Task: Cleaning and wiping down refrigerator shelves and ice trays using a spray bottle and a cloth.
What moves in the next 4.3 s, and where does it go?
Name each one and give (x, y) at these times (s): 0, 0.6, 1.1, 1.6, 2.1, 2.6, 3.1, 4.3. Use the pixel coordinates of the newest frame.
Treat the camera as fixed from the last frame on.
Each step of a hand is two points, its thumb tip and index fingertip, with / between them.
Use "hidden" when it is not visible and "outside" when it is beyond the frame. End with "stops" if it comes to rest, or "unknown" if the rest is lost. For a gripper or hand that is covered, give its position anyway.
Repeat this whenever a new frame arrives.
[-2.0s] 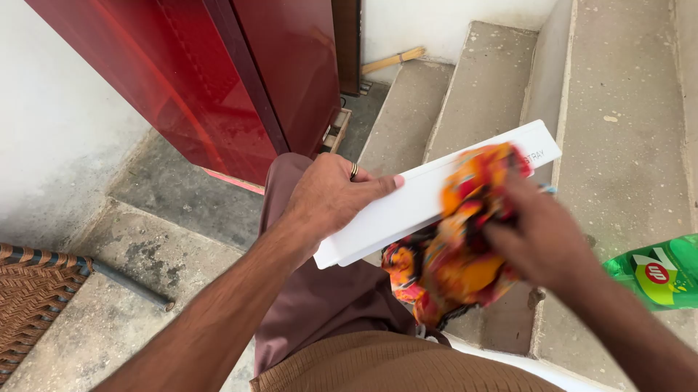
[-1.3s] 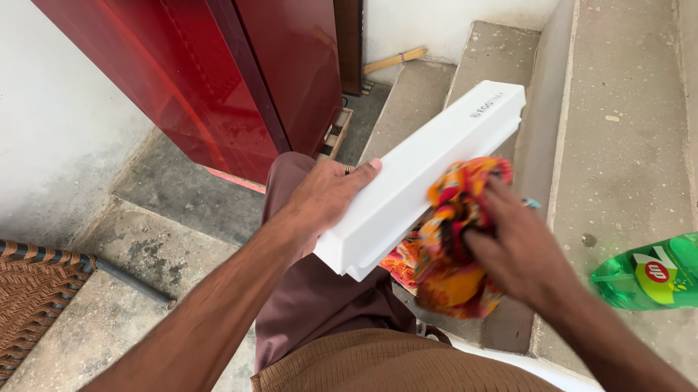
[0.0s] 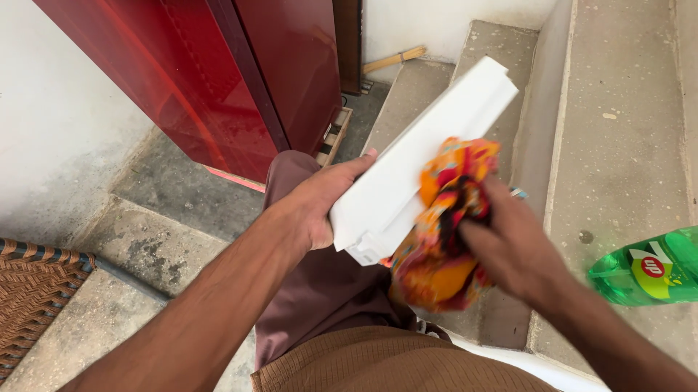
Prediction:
white egg tray door shelf: (420, 161) (423, 152) (432, 181) (468, 156) (497, 133) (461, 170) (422, 182) (439, 241)
orange and red patterned cloth: (447, 229) (439, 227) (514, 201) (527, 203) (535, 237) (505, 279) (534, 229) (439, 190)
left hand: (372, 153)/(401, 176) (375, 155)/(408, 173) (368, 175)/(394, 205) (391, 176)/(399, 199) (433, 218)/(433, 198) (460, 79)/(484, 115) (448, 108)/(458, 126) (415, 115)/(435, 118)
right hand: (463, 221)/(462, 200) (484, 226)/(457, 175) (588, 139)/(572, 127) (606, 141)/(572, 127) (552, 169)/(531, 150) (494, 215)/(479, 200) (553, 163)/(544, 131) (454, 150)/(446, 109)

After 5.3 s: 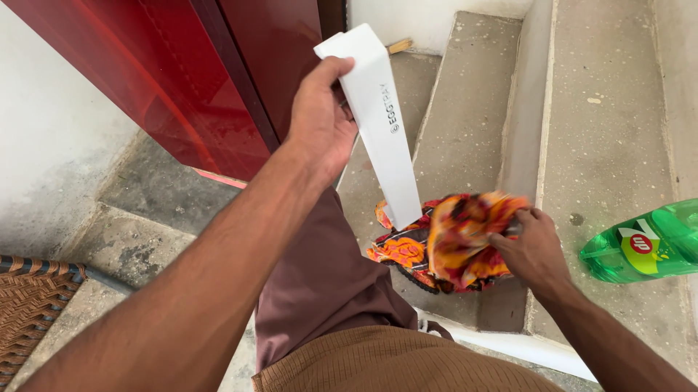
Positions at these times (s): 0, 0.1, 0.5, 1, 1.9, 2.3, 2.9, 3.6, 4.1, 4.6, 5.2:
white egg tray door shelf: (382, 125) (387, 129) (504, 170) (486, 212) (527, 243) (511, 230) (504, 215) (517, 213) (513, 211) (509, 205) (512, 212)
orange and red patterned cloth: (458, 242) (431, 212) stops
small white plastic handle piece: hidden hidden hidden hidden hidden hidden hidden hidden hidden outside (542, 226)
left hand: (347, 59)/(359, 55) (366, 66)/(382, 67) (498, 192)/(487, 187) (497, 300)/(499, 287) (514, 278)/(489, 255) (502, 281)/(487, 246) (493, 264)/(480, 230) (500, 271)/(490, 230) (496, 271)/(486, 228) (495, 265)/(486, 225) (500, 271)/(488, 229)
right hand: (489, 236)/(510, 218) (496, 242)/(520, 218) (557, 200)/(502, 219) (544, 264)/(516, 267) (563, 356)/(550, 327) (523, 335)/(509, 319) (563, 309)/(535, 311) unknown

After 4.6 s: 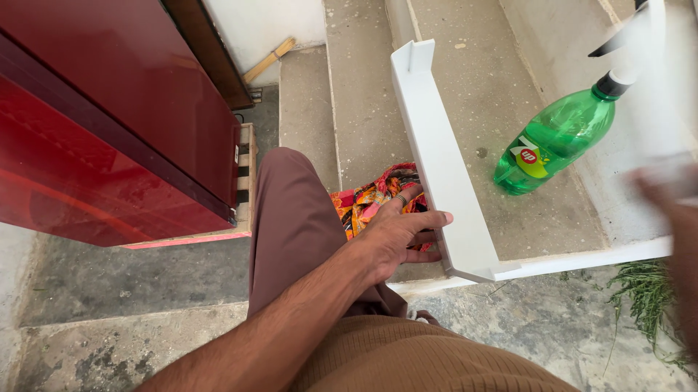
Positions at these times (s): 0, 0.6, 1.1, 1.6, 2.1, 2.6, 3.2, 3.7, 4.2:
white egg tray door shelf: (441, 163) (446, 168) (449, 157) (444, 159) (422, 160) (359, 124) outside outside outside
small white plastic handle piece: (660, 131) (474, 169) (461, 189) (457, 191) (437, 195) (378, 156) (259, 7) outside outside
left hand: (449, 221)/(431, 187) (455, 224)/(434, 190) (455, 224)/(430, 190) (455, 226)/(431, 192) (438, 223)/(414, 192) (380, 171)/(359, 163) (268, 20)/(265, 47) outside outside
right hand: (605, 219)/(616, 215) (474, 207)/(501, 200) (454, 221)/(488, 210) (451, 223)/(482, 213) (436, 223)/(462, 210) (398, 170)/(422, 157) (329, 54)/(331, 86) outside outside

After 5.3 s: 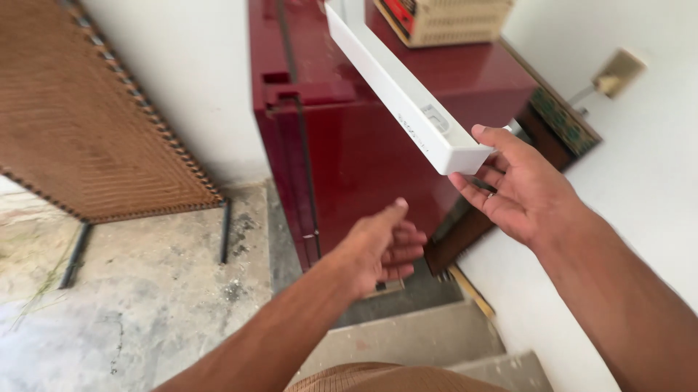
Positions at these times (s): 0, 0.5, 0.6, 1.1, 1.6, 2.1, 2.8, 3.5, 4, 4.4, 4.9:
white egg tray door shelf: (401, 89) (385, 38) (387, 37) (390, 35) (384, 16) (395, 22) hidden hidden hidden hidden hidden
small white plastic handle piece: (432, 114) (404, 56) (404, 53) (401, 52) (394, 33) (396, 15) hidden hidden hidden hidden hidden
left hand: (400, 202)/(412, 231) (382, 165)/(394, 188) (380, 158)/(393, 183) (376, 149)/(390, 170) (375, 159)/(390, 180) (366, 188)/(376, 208) (367, 186)/(375, 200) (353, 186)/(359, 202) (297, 206)/(300, 222) (331, 219)/(330, 233) (346, 239)/(346, 250)
right hand: (481, 129)/(479, 139) (432, 55)/(433, 72) (429, 52)/(431, 70) (420, 52)/(420, 74) (414, 35)/(415, 52) (436, 97)/(433, 121) (437, 235)/(442, 247) (408, 221)/(409, 233) (361, 270)/(360, 281) (366, 334)/(361, 341) (366, 358)/(362, 361)

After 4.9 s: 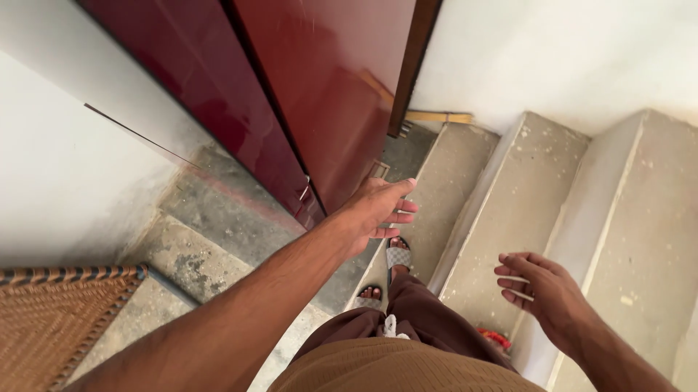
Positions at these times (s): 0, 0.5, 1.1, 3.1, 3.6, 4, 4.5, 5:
left hand: (413, 182)/(408, 195) (417, 289)/(403, 265) (418, 330)/(407, 294) outside outside outside outside outside
right hand: (512, 256)/(500, 263) (465, 298)/(473, 283) (453, 374)/(462, 362) unknown

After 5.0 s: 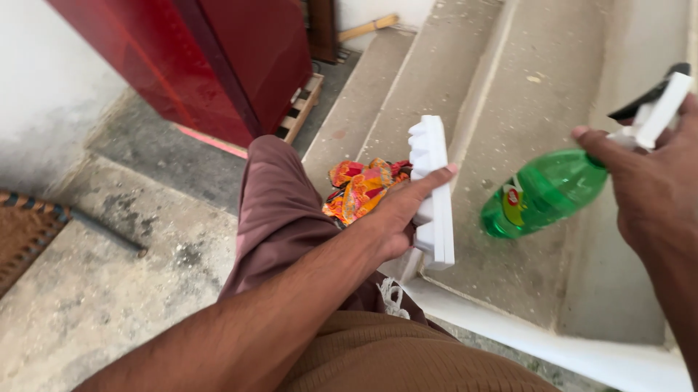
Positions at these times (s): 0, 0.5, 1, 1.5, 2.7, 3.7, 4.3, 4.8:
green 7up spray bottle: (551, 191) (541, 250) (533, 349) (522, 360) (545, 213) (558, 195) stops
white ice cube tray: (438, 191) (424, 151) (445, 145) (450, 148) (439, 190) (477, 191) (506, 270) outside
white ice cube tray: (430, 193) (418, 156) (440, 147) (446, 152) (436, 196) (470, 195) outside outside
left hand: (447, 167)/(443, 180) (406, 115)/(431, 134) (429, 107)/(468, 128) (439, 109)/(470, 134) (437, 171)/(447, 176) (461, 150)/(488, 174) (516, 270)/(528, 244) outside
right hand: (587, 136)/(654, 99) (575, 193)/(556, 175) (532, 278)/(521, 259) (521, 280)/(525, 260) (584, 167)/(612, 161) (455, 244)/(513, 227) outside outside

